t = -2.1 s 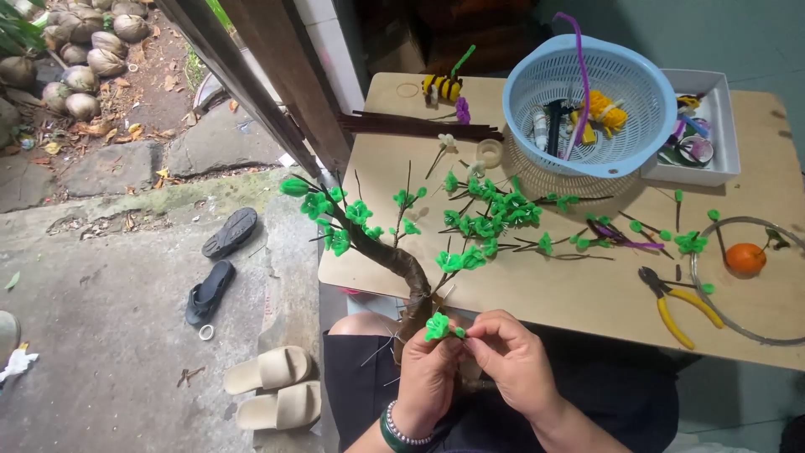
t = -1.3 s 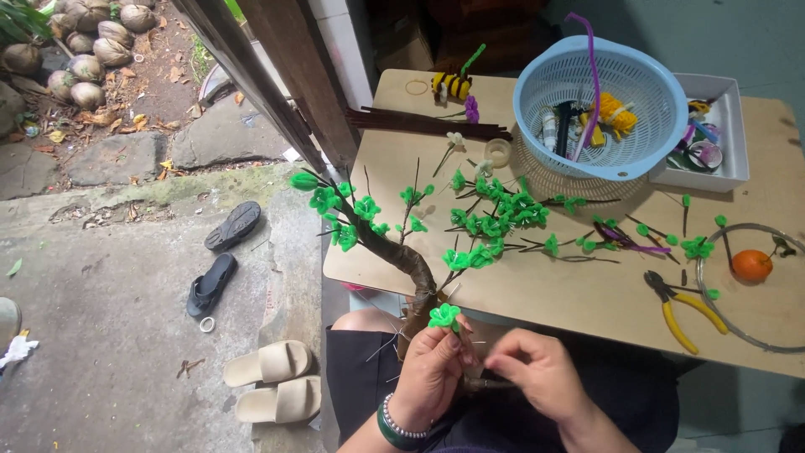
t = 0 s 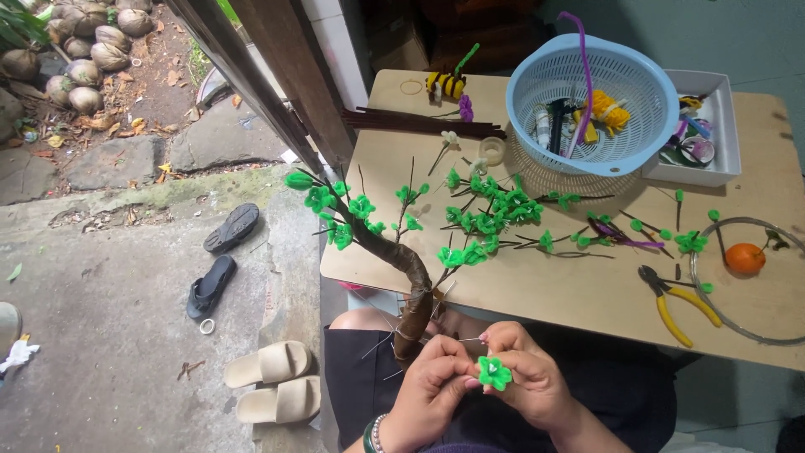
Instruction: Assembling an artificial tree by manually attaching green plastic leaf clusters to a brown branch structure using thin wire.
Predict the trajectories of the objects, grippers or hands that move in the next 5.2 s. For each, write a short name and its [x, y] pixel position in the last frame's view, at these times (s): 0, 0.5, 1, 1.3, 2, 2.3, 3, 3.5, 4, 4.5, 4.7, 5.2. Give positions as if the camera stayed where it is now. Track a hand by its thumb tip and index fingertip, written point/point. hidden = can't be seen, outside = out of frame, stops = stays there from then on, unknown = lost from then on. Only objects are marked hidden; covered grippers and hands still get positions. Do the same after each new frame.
green flower sprig: [493, 372] [483, 366] [447, 309] [450, 320] [448, 342] [451, 347] [448, 288] [443, 288] [442, 291] [448, 292] stops
left hand: [476, 377]/[479, 377] [462, 371]/[465, 375] [421, 330]/[417, 317] [410, 308]/[403, 304] [423, 321]/[423, 313] [426, 321]/[424, 311] [426, 335]/[432, 320] [422, 322]/[420, 302] [423, 321]/[425, 311] [427, 317]/[431, 309] [423, 316]/[430, 314] [424, 319]/[429, 317]
right hand: [489, 386]/[480, 375] [467, 373]/[468, 369] [437, 320]/[432, 310] [439, 330]/[434, 318] [436, 351]/[434, 349] [440, 355]/[438, 353] [441, 299]/[427, 281] [432, 300]/[427, 277] [432, 308]/[423, 280] [438, 316]/[434, 311] [439, 317]/[445, 300] [441, 328]/[443, 312]

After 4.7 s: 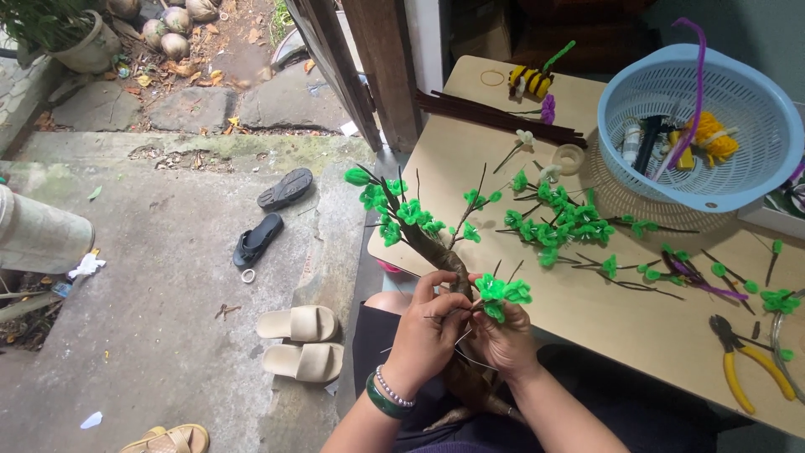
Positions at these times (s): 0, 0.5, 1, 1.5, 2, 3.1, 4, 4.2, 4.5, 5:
artificial tree with brown trunk: [458, 274] [458, 274] [453, 278] [444, 276] [442, 272] [445, 275] stops
green flower sprig: [491, 292] [490, 296] [480, 309] [456, 309] [461, 305] [468, 304] stops
left hand: [463, 312]/[471, 312] [463, 315]/[469, 315] [458, 326]/[463, 323] [442, 325]/[449, 317] [446, 321]/[450, 317] [451, 321]/[451, 316] [452, 324]/[457, 316] stops
right hand: [477, 316]/[487, 301] [475, 327]/[480, 311] [467, 322]/[475, 310] [657, 299]/[655, 284] [660, 294]/[662, 288] [505, 323]/[502, 324] [501, 325]/[511, 333] [499, 331]/[500, 334] [484, 344]/[490, 337] [495, 317]/[498, 313]

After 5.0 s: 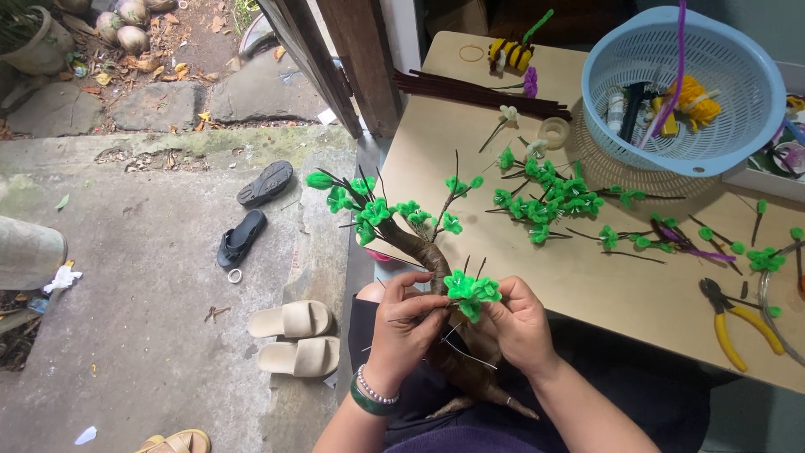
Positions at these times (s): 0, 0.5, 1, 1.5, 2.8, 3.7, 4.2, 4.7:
artificial tree with brown trunk: [436, 263] [437, 265] [440, 269] [449, 276] [474, 291] [478, 297] [458, 282] [453, 276]
green flower sprig: [462, 288] [462, 290] [466, 296] [482, 316] [534, 346] [538, 348] [506, 314] [502, 311]
brown floral tape roll with loose strip: hidden hidden hidden hidden [518, 330] [536, 360] [562, 369] [560, 364]
left hand: [445, 309]/[449, 301] [447, 310]/[450, 305] [449, 314]/[452, 311] [458, 328]/[464, 326] [491, 342]/[494, 343] [490, 345]/[497, 348] [469, 325]/[471, 323] [469, 321]/[477, 315]
right hand: [486, 302]/[488, 297] [471, 316]/[475, 282] [461, 308]/[458, 294] [486, 297]/[488, 290] [590, 282]/[600, 309] [598, 402]/[595, 378] [527, 446]/outside outside

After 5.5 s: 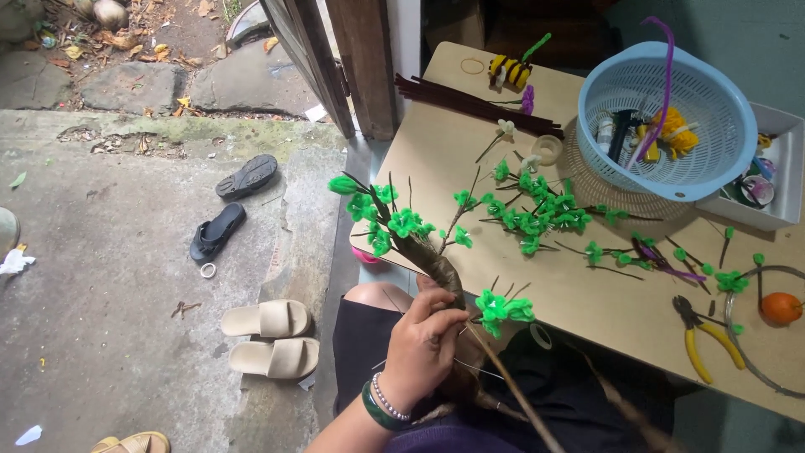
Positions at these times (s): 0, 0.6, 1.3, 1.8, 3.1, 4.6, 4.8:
artificial tree with brown trunk: [448, 278] [446, 283] [445, 287] [447, 285] [470, 290] [455, 260] [439, 253]
green flower sprig: [492, 308] [481, 311] [483, 318] [483, 325] [515, 342] [530, 312] [509, 296]
left hand: [457, 320]/[465, 316] [450, 322]/[462, 318] [451, 323]/[458, 320] [457, 329]/[459, 324] [480, 336]/[482, 335] [452, 297]/[474, 298] [436, 294]/[460, 288]

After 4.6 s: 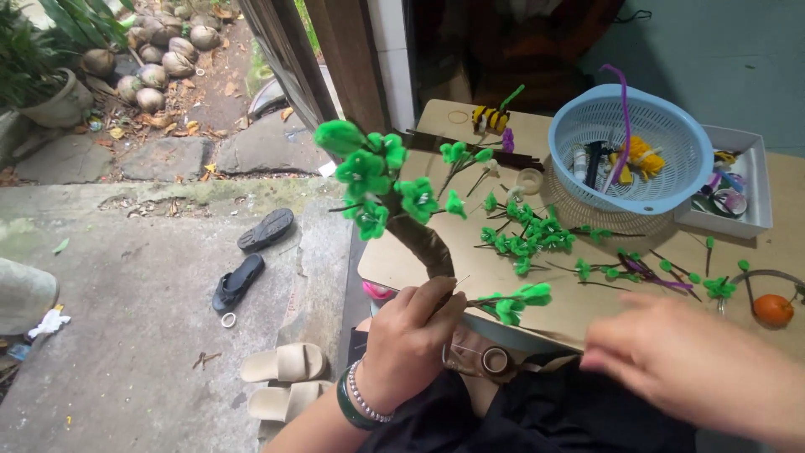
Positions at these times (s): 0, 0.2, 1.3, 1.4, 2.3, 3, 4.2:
artificial tree with brown trunk: [439, 268] [427, 265] [434, 281] [438, 283] [437, 284] [441, 285] [435, 291]
green flower sprig: [506, 307] [490, 298] [457, 286] [463, 289] [451, 300] [475, 310] [490, 313]
brown floral tape roll with loose strip: [496, 361] [491, 362] [487, 350] [489, 352] [498, 352] [497, 343] [464, 347]
left hand: [439, 301]/[458, 299] [427, 302]/[447, 294] [445, 311]/[447, 305] [449, 313]/[452, 308] [440, 316]/[443, 314] [455, 321]/[458, 320] [458, 319]/[458, 319]
right hand: [585, 361]/[603, 363] [522, 430]/[519, 409] [460, 309]/[462, 297] [464, 306]/[462, 297] [463, 322]/[451, 306] [466, 276]/[469, 285] [474, 295]/[485, 295]

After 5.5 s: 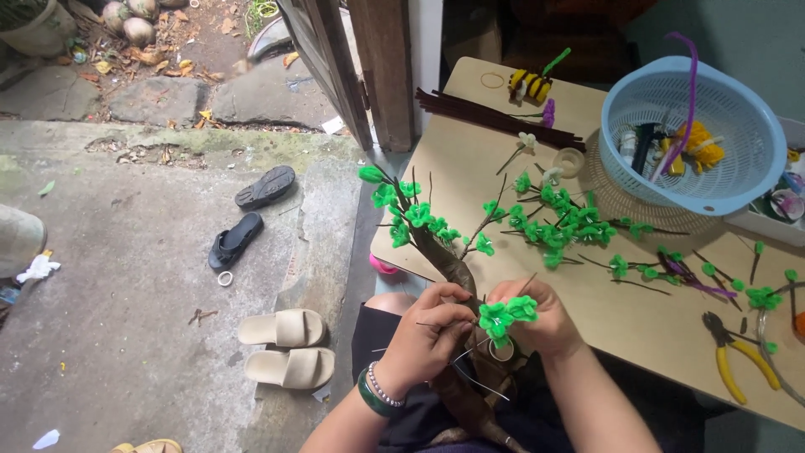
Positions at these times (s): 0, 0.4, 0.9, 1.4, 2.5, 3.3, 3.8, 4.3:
artificial tree with brown trunk: [462, 282] [465, 283] [464, 283] [463, 284] [479, 294] [490, 289] [477, 286] [480, 289]
green flower sprig: [496, 320] [490, 316] [488, 317] [493, 310] [526, 363] [550, 340] [530, 337] [537, 349]
brown floral tape roll with loose strip: [501, 349] [488, 360] [488, 361] [510, 347] [501, 340] [580, 341] [562, 342] [559, 353]
left hand: [468, 322]/[474, 323] [467, 321]/[476, 315] [466, 322]/[474, 320] [467, 318]/[474, 317] [489, 341]/[496, 342] [494, 334]/[510, 332] [492, 330]/[497, 330] [507, 341]/[501, 338]
right hand: [514, 317]/[505, 305] [503, 325]/[509, 320] [499, 330]/[504, 323] [471, 369]/[471, 362] [505, 304]/[511, 309] [550, 427]/[547, 413] [578, 424]/[525, 384] [585, 406]/[586, 414]

